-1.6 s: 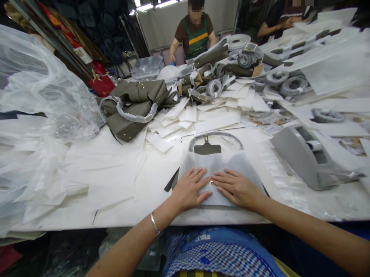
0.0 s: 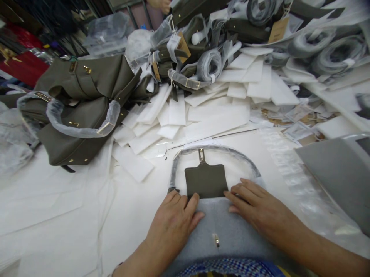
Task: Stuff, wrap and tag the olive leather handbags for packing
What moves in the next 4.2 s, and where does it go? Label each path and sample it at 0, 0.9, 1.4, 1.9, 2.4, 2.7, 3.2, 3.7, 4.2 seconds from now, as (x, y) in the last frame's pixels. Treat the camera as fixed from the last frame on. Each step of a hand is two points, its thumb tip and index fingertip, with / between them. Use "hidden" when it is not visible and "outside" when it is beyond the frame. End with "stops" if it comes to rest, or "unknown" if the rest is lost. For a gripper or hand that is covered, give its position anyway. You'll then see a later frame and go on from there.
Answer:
olive leather handbag with wrapped handle: (216, 220) (216, 220) (216, 220) (216, 220) (216, 220) (213, 211) (216, 243) (219, 240) (224, 253)
translucent white wrapping sheet: (219, 232) (218, 230) (222, 234) (236, 253) outside stops
left hand: (202, 214)/(197, 201) (203, 205)/(192, 205) (217, 243)/(211, 210) (217, 261)/(217, 220) (220, 276)/(222, 232) (219, 274)/(222, 233) outside/(217, 235) outside/(217, 260) outside
right hand: (232, 207)/(224, 197) (221, 200)/(231, 200) (221, 201)/(230, 199) (225, 201)/(228, 196) (222, 206)/(219, 202) (202, 167)/(200, 160) (229, 260)/(214, 260) (228, 244)/(213, 251) (225, 269)/(216, 264)

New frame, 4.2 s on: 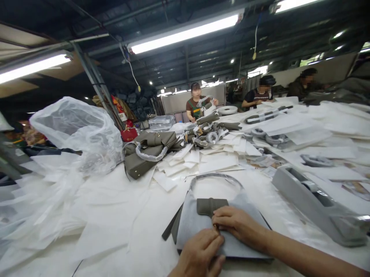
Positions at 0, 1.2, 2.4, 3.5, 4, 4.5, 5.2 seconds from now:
white foam strip: hidden (166, 181) (209, 223) (212, 225) hidden hidden (219, 222)
thin translucent wrapping band: hidden hidden hidden hidden outside (365, 210) hidden
left hand: (223, 258)/(227, 240) (223, 260)/(223, 245) (221, 258)/(224, 243) (226, 255)/(224, 223) unknown
right hand: (217, 226)/(213, 230) (178, 178)/(175, 170) (231, 236)/(217, 223) outside outside outside (209, 267)/(200, 259)

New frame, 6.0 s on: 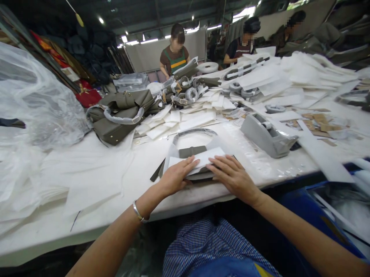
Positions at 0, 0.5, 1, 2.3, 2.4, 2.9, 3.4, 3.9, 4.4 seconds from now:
left hand: (187, 181)/(199, 160) (196, 177)/(199, 163) (196, 176)/(201, 164) (194, 176)/(203, 162) (195, 176)/(203, 162) (196, 175)/(204, 164) (211, 175)/(211, 165) (206, 174)/(214, 163) (210, 177)/(214, 161)
right hand: (215, 176)/(205, 166) (218, 171)/(212, 164) (221, 171)/(210, 163) (231, 171)/(238, 165) (231, 171)/(238, 167) (233, 169)/(232, 155) (226, 168)/(216, 162) (239, 169)/(239, 158) (230, 161)/(229, 163)

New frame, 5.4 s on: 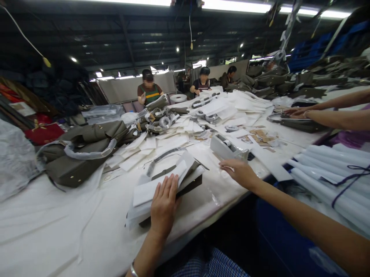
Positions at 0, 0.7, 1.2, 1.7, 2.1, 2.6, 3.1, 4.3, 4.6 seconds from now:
olive leather handbag with wrapped handle: (166, 185) (167, 184) (170, 183) (170, 178) (173, 183) (173, 183) (170, 186) stops
translucent white wrapping sheet: (168, 191) (168, 189) (172, 191) (172, 183) (176, 194) (176, 194) (172, 197) (169, 201) (169, 201)
white foam strip: (162, 185) (161, 185) (167, 184) (166, 179) (172, 184) (173, 185) (169, 188) (167, 190) (167, 190)
thin translucent wrapping band: hidden hidden hidden hidden hidden (199, 233) (203, 224) (193, 195) (196, 198)
left hand: (175, 194)/(177, 177) (176, 192)/(177, 176) (181, 192)/(182, 176) (181, 189)/(181, 173) (185, 195)/(190, 182) (187, 195)/(190, 182) (182, 198)/(186, 188) (178, 203)/(182, 188) (179, 203)/(186, 188)
right hand: (223, 169)/(220, 170) (188, 192)/(186, 186) (210, 197)/(205, 187) (213, 217)/(202, 210) (229, 196)/(222, 194) (198, 178)/(192, 175) (178, 162)/(181, 160) (199, 199)/(186, 198) (201, 211)/(189, 196)

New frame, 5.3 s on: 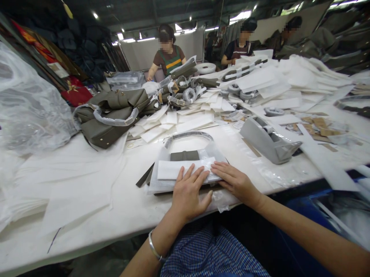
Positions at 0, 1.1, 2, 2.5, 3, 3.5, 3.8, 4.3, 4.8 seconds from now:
thin translucent wrapping band: (213, 181) (218, 191) (215, 184) (220, 202) (214, 174) (212, 171) stops
left hand: (209, 189)/(209, 172) (209, 182)/(214, 174) (209, 182)/(214, 174) (209, 182)/(214, 173) (208, 182)/(211, 178) (207, 181)/(211, 176) stops
right hand: (220, 179)/(210, 169) (200, 156)/(200, 157) (224, 200)/(213, 199) (232, 226)/(221, 226) (215, 168)/(208, 171) (205, 166)/(207, 165) (214, 155)/(212, 153) (275, 129)/(280, 136) (306, 119)/(303, 129)

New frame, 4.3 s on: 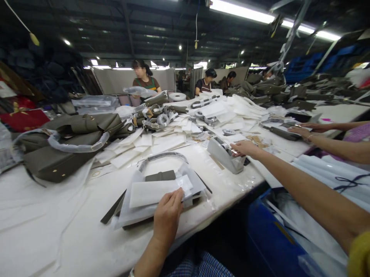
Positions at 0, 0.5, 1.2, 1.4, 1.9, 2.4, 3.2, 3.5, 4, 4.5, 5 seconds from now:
olive leather handbag with wrapped handle: (162, 189) (162, 189) (162, 189) (162, 189) (162, 189) (162, 189) (162, 189) (162, 189) (163, 189) (173, 184) (169, 178)
translucent white wrapping sheet: (161, 206) (161, 206) (161, 206) (161, 206) (161, 206) (161, 206) (161, 206) (161, 206) (162, 203) (175, 193) (172, 183)
white foam strip: (160, 192) (161, 192) (160, 191) (160, 191) (161, 192) (163, 191) (163, 191) (163, 190) (162, 191) (173, 185) (165, 178)
thin translucent wrapping band: (184, 187) (185, 187) (185, 186) (185, 186) (186, 191) (185, 187) (183, 186) (184, 185) (182, 184) (192, 177) (183, 163)
left hand: (178, 201)/(184, 190) (178, 200)/(184, 190) (178, 200)/(184, 190) (179, 200)/(184, 190) (182, 199)/(184, 191) (182, 200)/(184, 195) (181, 200)/(185, 192) (181, 200)/(186, 193) (181, 207)/(186, 194) (160, 210)/(164, 193) (158, 211)/(154, 191)
right hand: (228, 146)/(232, 151) (242, 138)/(243, 145) (253, 170)/(251, 170) (244, 179)/(238, 178) (186, 185)/(188, 184) (181, 187)/(184, 185) (175, 169)/(175, 165) (177, 183)/(170, 170) (190, 208)/(180, 191) (205, 199)/(197, 191) (187, 204)/(187, 196)

